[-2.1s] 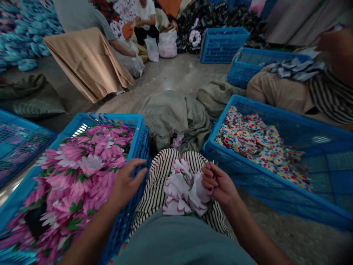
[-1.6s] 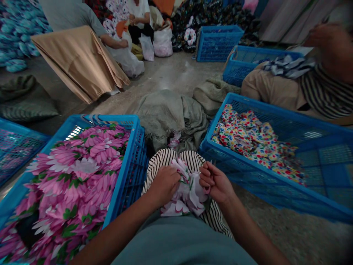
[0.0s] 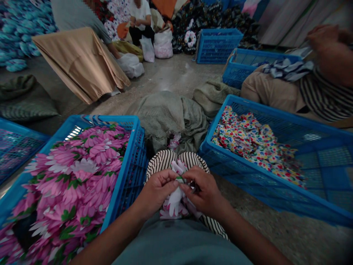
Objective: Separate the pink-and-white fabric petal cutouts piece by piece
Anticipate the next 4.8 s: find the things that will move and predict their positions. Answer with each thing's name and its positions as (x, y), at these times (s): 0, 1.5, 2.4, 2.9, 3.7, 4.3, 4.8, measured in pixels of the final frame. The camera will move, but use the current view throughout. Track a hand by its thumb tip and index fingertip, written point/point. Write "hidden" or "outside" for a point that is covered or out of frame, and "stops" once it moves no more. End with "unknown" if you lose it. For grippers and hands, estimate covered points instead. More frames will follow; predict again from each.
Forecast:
pink-and-white fabric flower with green base: (176, 194) (176, 187) (179, 200) (180, 201) (175, 200) (173, 205) (175, 206)
small metal thread snips: hidden (203, 172) hidden hidden (195, 177) stops
left hand: (181, 183)/(180, 183) (174, 180)/(173, 175) (179, 177)/(176, 178) (182, 180)/(178, 180) (180, 180)/(179, 184) (180, 182)/(182, 182) (181, 184)/(186, 182)
right hand: (183, 187)/(182, 183) (206, 168)/(194, 166) (203, 173)/(192, 178) (194, 177)/(187, 180) (193, 182)/(192, 178) (194, 185)/(192, 182) (194, 185)/(191, 180)

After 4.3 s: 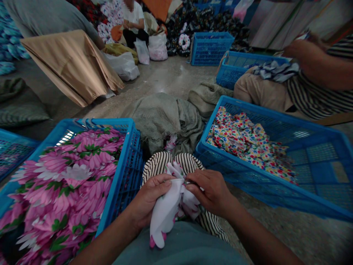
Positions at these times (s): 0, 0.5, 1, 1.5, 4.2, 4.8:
pink-and-white fabric flower with green base: (167, 208) (169, 209) (169, 208) (175, 205) hidden hidden
small metal thread snips: (189, 182) (189, 181) hidden hidden (191, 191) (206, 172)
right hand: (188, 187)/(186, 183) (187, 186)/(185, 181) (194, 178)/(189, 179) (186, 185)/(186, 187) (183, 175)/(183, 183) (202, 166)/(202, 171)

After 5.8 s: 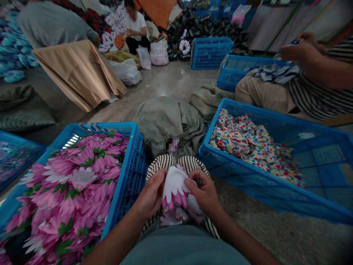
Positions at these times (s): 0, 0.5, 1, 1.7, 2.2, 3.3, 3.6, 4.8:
pink-and-white fabric flower with green base: (175, 187) (180, 186) (178, 182) (180, 188) (176, 184) (176, 185) (180, 190) (184, 199)
left hand: (167, 172)/(171, 176) (178, 178)/(175, 181) (171, 174)/(168, 174) (176, 179)/(176, 178) (171, 177)/(168, 179) (171, 176)/(175, 171) (173, 178)/(176, 174) (179, 184)/(180, 181)
right hand: (186, 181)/(191, 184) (182, 192)/(183, 177) (195, 175)/(191, 174) (186, 175)/(187, 183) (186, 177)/(182, 181) (193, 185)/(189, 184) (193, 172)/(188, 175) (194, 177)/(192, 181)

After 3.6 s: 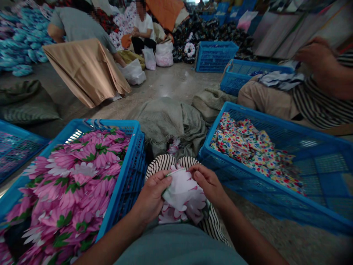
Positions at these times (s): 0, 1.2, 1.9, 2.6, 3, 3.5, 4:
pink-and-white fabric flower with green base: (180, 189) (184, 198) (183, 196) (184, 196) (186, 198) stops
left hand: (174, 177)/(176, 173) (179, 182)/(180, 180) (179, 182)/(181, 180) (177, 182)/(178, 178) (178, 183)/(180, 183) stops
right hand: (193, 172)/(188, 175) (194, 176)/(191, 181) (193, 181)/(189, 176) (203, 182)/(195, 188) (196, 181)/(189, 181) (194, 180)/(189, 184) (196, 183)/(188, 183)

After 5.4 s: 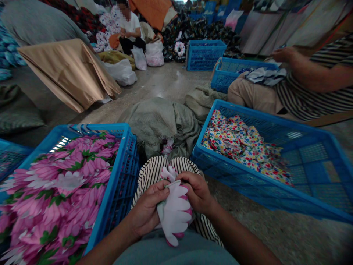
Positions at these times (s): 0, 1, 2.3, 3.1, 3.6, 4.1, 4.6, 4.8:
pink-and-white fabric flower with green base: (175, 211) (172, 205) (167, 199) (167, 203) (169, 203) (174, 189) (174, 193) (175, 194)
small metal thread snips: hidden (204, 169) hidden (187, 181) (190, 177) (194, 172) (191, 175) (190, 176)
left hand: (170, 191)/(173, 187) (168, 189)/(172, 188) (165, 183)/(165, 183) (166, 187)/(165, 190) (166, 186)/(164, 190) (166, 185)/(166, 179) (168, 185)/(163, 180) (167, 185)/(161, 182)
right hand: (182, 185)/(175, 184) (195, 167)/(194, 174) (191, 177)/(184, 180) (186, 187)/(183, 180) (203, 171)/(195, 166) (183, 172)/(188, 181) (181, 177)/(185, 185) (189, 173)/(184, 184)

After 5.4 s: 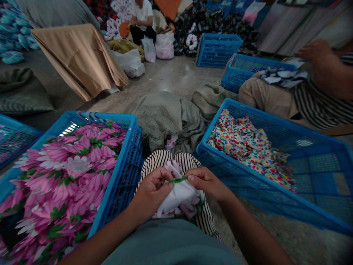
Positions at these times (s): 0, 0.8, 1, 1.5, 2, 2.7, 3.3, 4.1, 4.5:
pink-and-white fabric flower with green base: (178, 194) (180, 176) (179, 179) (174, 181) (157, 164) (170, 169) hidden hidden hidden
small metal thread snips: hidden hidden hidden hidden (191, 177) (197, 172) (201, 168) (214, 176) (204, 171)
left hand: (177, 184)/(172, 182) (171, 172)/(166, 167) (182, 184)/(179, 181) (176, 176)/(176, 174) (150, 158)/(156, 154) (161, 163)/(165, 163) unknown
right hand: (188, 178)/(188, 190) (185, 177)/(186, 180) (183, 178)/(185, 186) (182, 188)/(185, 199) (194, 172)/(184, 181) (179, 164)/(180, 171) (195, 168)/(196, 177) (204, 172)/(204, 174) (191, 174)/(189, 176)

